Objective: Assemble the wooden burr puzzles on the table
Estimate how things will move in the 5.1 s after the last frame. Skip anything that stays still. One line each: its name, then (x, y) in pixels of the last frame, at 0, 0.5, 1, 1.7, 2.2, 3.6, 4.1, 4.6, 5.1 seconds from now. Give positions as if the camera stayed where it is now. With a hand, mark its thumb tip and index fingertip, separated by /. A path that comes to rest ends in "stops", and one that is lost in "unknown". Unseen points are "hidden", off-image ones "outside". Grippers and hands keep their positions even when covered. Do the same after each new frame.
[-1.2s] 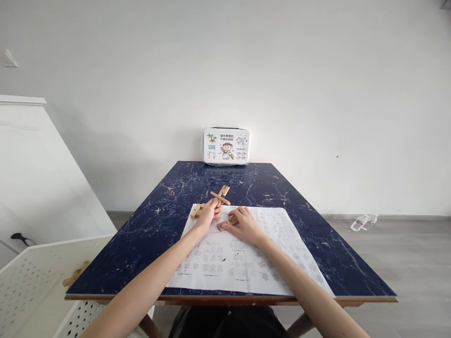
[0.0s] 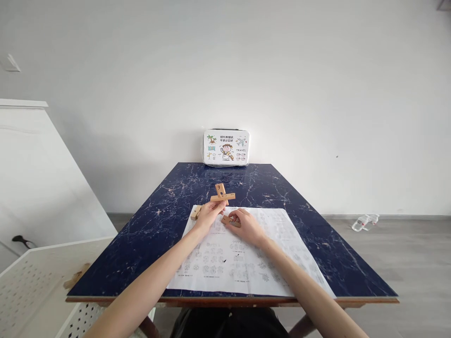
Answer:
large brown wooden burr puzzle: (222, 196) (222, 197) (224, 198) (226, 198) (227, 199) (236, 202) (268, 202) (278, 205) (278, 205)
brown notched wooden piece: (230, 220) (230, 219) (237, 196) (234, 198) (234, 200) hidden hidden hidden hidden
left hand: (228, 202)/(228, 205) (228, 203)/(228, 206) (227, 202)/(229, 207) (228, 203)/(229, 208) (228, 202)/(230, 207) (236, 211)/(240, 218) (236, 210)/(235, 218) (239, 214)/(236, 220) (219, 212)/(216, 203)
right hand: (228, 225)/(230, 219) (225, 221)/(232, 226) (245, 199)/(240, 204) (244, 201)/(239, 202) (243, 201)/(239, 201) (243, 202)/(239, 206) (260, 199)/(261, 201) (246, 201)/(247, 207) (233, 210)/(237, 217)

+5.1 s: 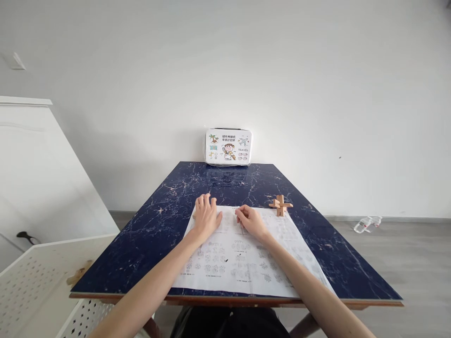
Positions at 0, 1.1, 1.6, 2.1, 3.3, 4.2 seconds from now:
small pale wooden burr puzzle: hidden (223, 212) (228, 217) (227, 215) (232, 215) (225, 218)
left hand: (221, 211)/(218, 202) (226, 214)/(224, 204) (235, 220)/(233, 207) (233, 218)/(226, 207) (228, 211)/(228, 206) (228, 209)/(226, 209)
right hand: (235, 209)/(238, 216) (235, 212)/(237, 218) (235, 211)/(237, 218) (235, 211)/(237, 218) (238, 211)/(239, 217) (232, 223)/(228, 218)

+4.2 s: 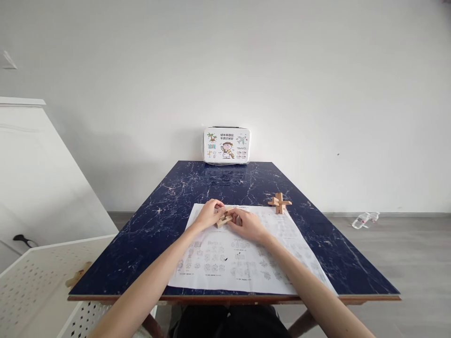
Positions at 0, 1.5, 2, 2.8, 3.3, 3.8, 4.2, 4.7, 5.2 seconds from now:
small pale wooden burr puzzle: (224, 218) (226, 213) (224, 201) (229, 204) (228, 204) (230, 204) stops
left hand: (226, 208)/(225, 208) (232, 220)/(227, 215) (227, 202)/(229, 204) (233, 210)/(233, 198) (237, 212)/(233, 200) (234, 207)/(233, 198) (236, 210)/(234, 201) (232, 204)/(233, 201) (231, 204)/(233, 201)
right hand: (231, 222)/(227, 217) (240, 202)/(241, 203) (244, 200)/(243, 199) (239, 205)/(237, 202) stops

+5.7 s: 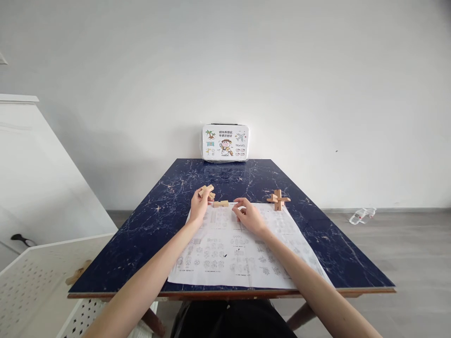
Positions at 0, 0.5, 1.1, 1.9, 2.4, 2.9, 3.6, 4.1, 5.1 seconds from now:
small pale wooden burr puzzle: (207, 193) (221, 199) (220, 196) (222, 197) (224, 199) (226, 201) (226, 201) (228, 201) (231, 202)
pale notched wooden piece: (221, 204) (221, 204) (228, 210) (239, 197) (234, 199) (234, 200) (233, 201) (234, 200) hidden
left hand: (210, 188)/(209, 188) (223, 196)/(223, 196) (229, 202)/(223, 194) (231, 203)/(225, 194) (231, 204)/(231, 200) (231, 208)/(232, 199) (228, 206)/(231, 202) (225, 200)/(231, 203) (232, 208)/(234, 207)
right hand: (235, 208)/(235, 204) (235, 209)/(234, 202) (227, 218)/(227, 201) (235, 209)/(235, 193) (233, 209)/(231, 193) (233, 211)/(230, 194) (231, 211)/(230, 193) stops

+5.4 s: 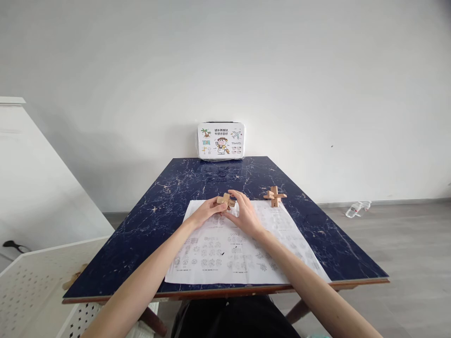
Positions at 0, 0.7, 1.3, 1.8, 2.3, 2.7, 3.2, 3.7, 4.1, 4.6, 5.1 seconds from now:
small pale wooden burr puzzle: (226, 200) (224, 198) (225, 200) (223, 201) (228, 196) (257, 195) stops
left hand: (227, 206)/(230, 204) (223, 201)/(228, 200) (227, 206)/(231, 200) (228, 208)/(229, 196) (227, 204)/(224, 191) (225, 201)/(223, 196) (228, 212)/(228, 214) (227, 216)/(227, 218) stops
right hand: (224, 211)/(228, 192) (231, 204)/(228, 199) (229, 206)/(232, 206) (231, 201)/(232, 207) (238, 194)/(236, 201) (252, 194)/(254, 195) (237, 196)/(239, 200) (228, 203)/(230, 210) stops

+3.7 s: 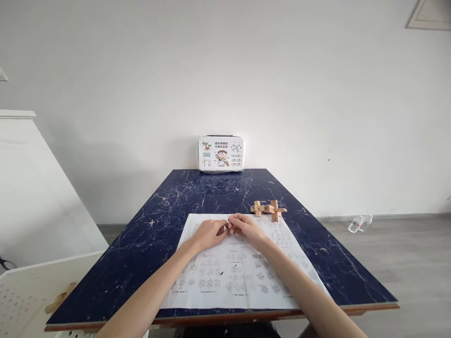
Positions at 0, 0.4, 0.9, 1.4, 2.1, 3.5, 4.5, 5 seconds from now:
large brown wooden burr puzzle: (275, 210) (275, 210) (275, 210) (275, 210) (275, 210) (275, 210) (271, 208) (251, 199)
left hand: (228, 231)/(228, 233) (226, 230)/(227, 233) (226, 230)/(227, 232) (225, 230)/(225, 234) (225, 230)/(225, 233) (227, 228)/(228, 232) (225, 229)/(226, 233) (227, 220)/(226, 227)
right hand: (229, 217)/(231, 225) (229, 218)/(230, 224) (230, 217)/(231, 223) (231, 217)/(233, 223) (231, 217)/(232, 223) (248, 207)/(249, 213) (266, 204)/(264, 212) (244, 204)/(243, 218)

